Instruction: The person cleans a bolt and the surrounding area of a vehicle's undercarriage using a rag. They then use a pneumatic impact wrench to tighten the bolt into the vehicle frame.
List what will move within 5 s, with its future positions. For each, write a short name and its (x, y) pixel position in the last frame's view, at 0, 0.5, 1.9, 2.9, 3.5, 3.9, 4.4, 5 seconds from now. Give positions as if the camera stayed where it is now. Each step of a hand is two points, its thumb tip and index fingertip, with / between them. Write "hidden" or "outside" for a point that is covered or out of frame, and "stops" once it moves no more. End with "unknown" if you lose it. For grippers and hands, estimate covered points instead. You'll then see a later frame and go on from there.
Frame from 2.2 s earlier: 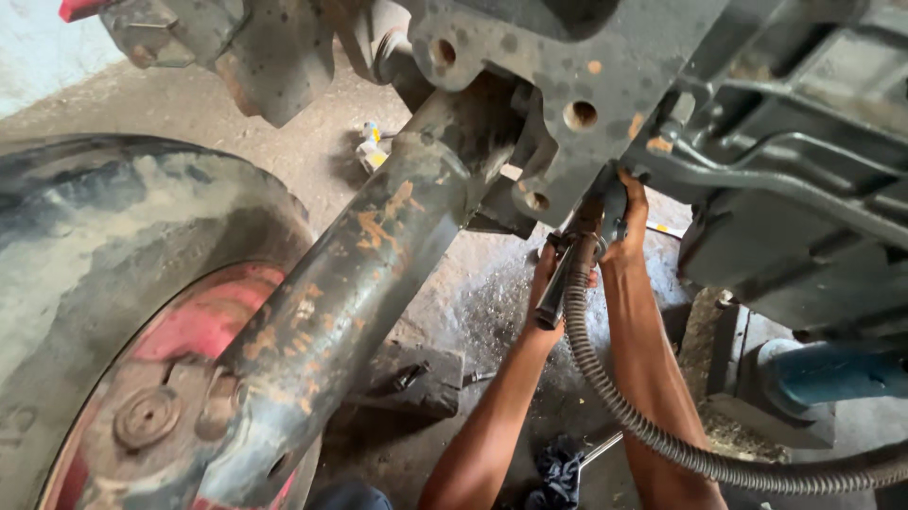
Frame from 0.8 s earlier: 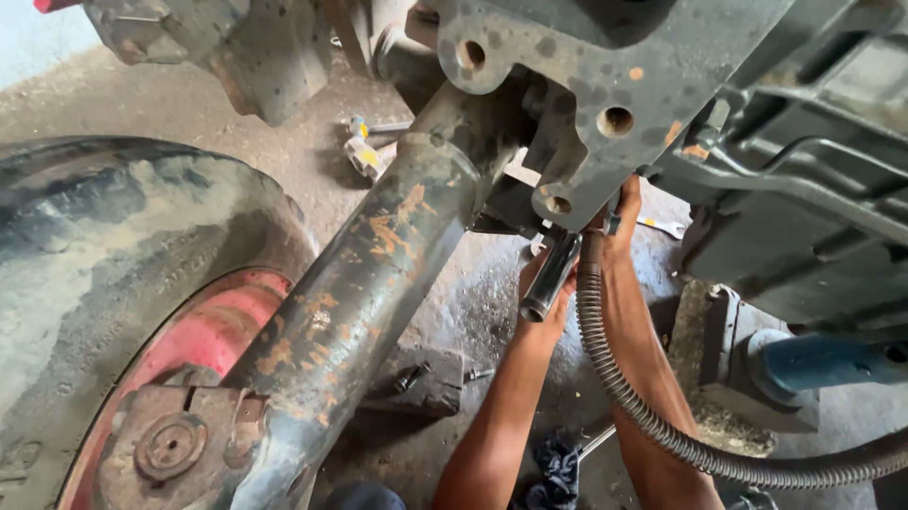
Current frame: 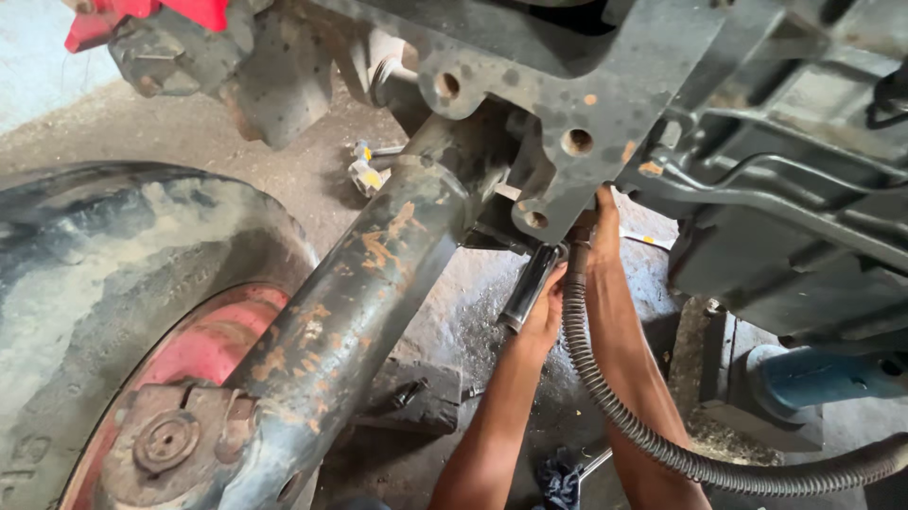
dark metal cylinder with chrome rod and ribbed hose: (543, 264) (540, 263) (549, 253) (551, 247) (556, 244) (556, 252) (564, 258) (569, 260)
left hand: (560, 271)/(561, 266) (565, 256)/(579, 262) (556, 271)/(558, 267) (539, 280)/(538, 271) (554, 274)/(542, 247) (572, 294)/(554, 276) (571, 293)/(548, 271) (568, 297)/(562, 281)
right hand: (599, 183)/(577, 186) (595, 181)/(571, 182) (594, 182)/(577, 182) (597, 175)/(582, 179) (591, 196)/(587, 173) (607, 187)/(578, 196) (470, 375)/(470, 368) (431, 403)/(422, 394)

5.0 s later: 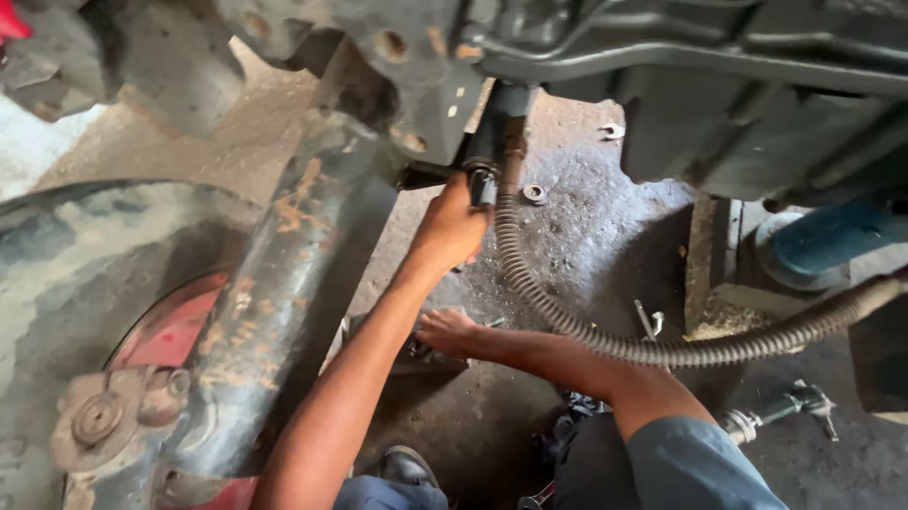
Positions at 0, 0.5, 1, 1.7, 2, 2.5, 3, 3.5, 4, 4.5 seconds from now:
right hand: (433, 342)/(423, 335) (545, 101)/(545, 96) (538, 77)/(546, 79) (541, 66)/(544, 60) (550, 63)/(558, 57) (558, 66)/(555, 64) (552, 79)/(552, 72) (549, 75)/(546, 73) (539, 110)/(548, 84) (557, 75)/(556, 77)

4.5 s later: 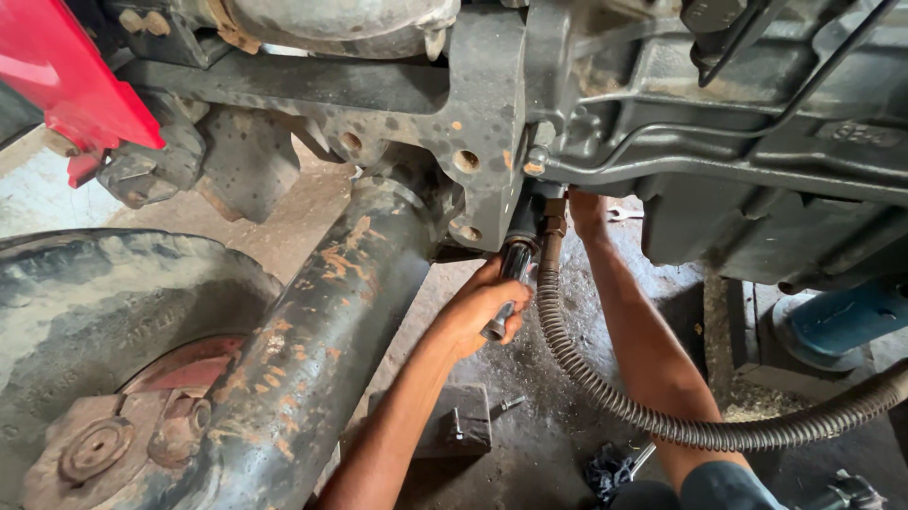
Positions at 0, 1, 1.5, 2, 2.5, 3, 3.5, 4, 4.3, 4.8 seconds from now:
left hand: (527, 294)/(525, 277) (526, 287)/(523, 275) (528, 287)/(522, 277) (526, 286)/(526, 274) (530, 288)/(526, 279) (529, 285)/(527, 276) (530, 286)/(528, 278) (525, 284)/(528, 273) (520, 276)/(528, 273) (511, 277)/(513, 274)
right hand: (570, 179)/(568, 180) (554, 177)/(555, 186) (557, 179)/(555, 181) (554, 175)/(555, 183) (559, 171)/(559, 182) (556, 181)/(553, 171) (558, 178)/(555, 174) (555, 215)/(549, 207) (533, 276)/(531, 260) (528, 268)/(522, 267)

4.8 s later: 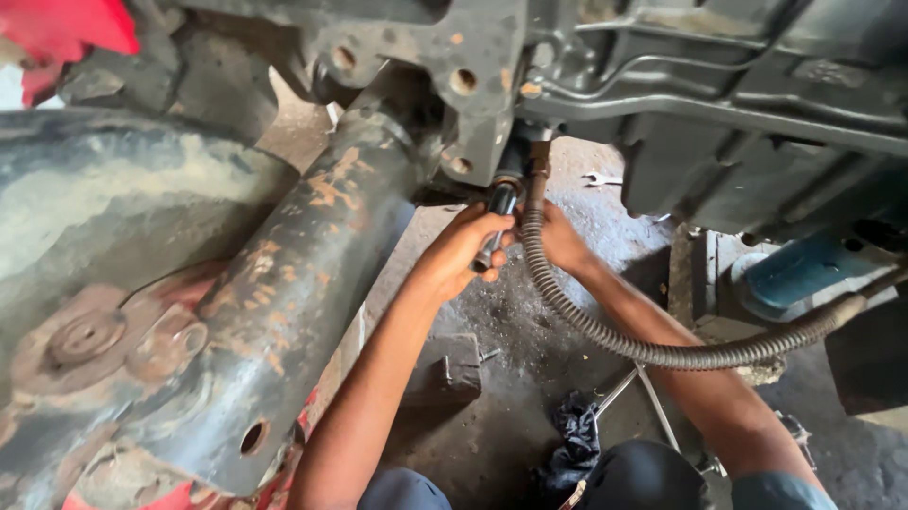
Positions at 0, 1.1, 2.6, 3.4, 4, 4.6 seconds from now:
dark steel bolt: hidden hidden (548, 214) (547, 191) hidden hidden
left hand: (508, 219)/(510, 217) (493, 233)/(496, 236) (461, 297)/(468, 314) (513, 255)/(490, 225) (519, 259)/(495, 224) (520, 259)/(492, 225)
right hand: (521, 219)/(515, 218) (518, 211)/(510, 225) (565, 215)/(560, 205) (547, 201)/(547, 191) (544, 187)/(532, 201) (546, 192)/(532, 198)

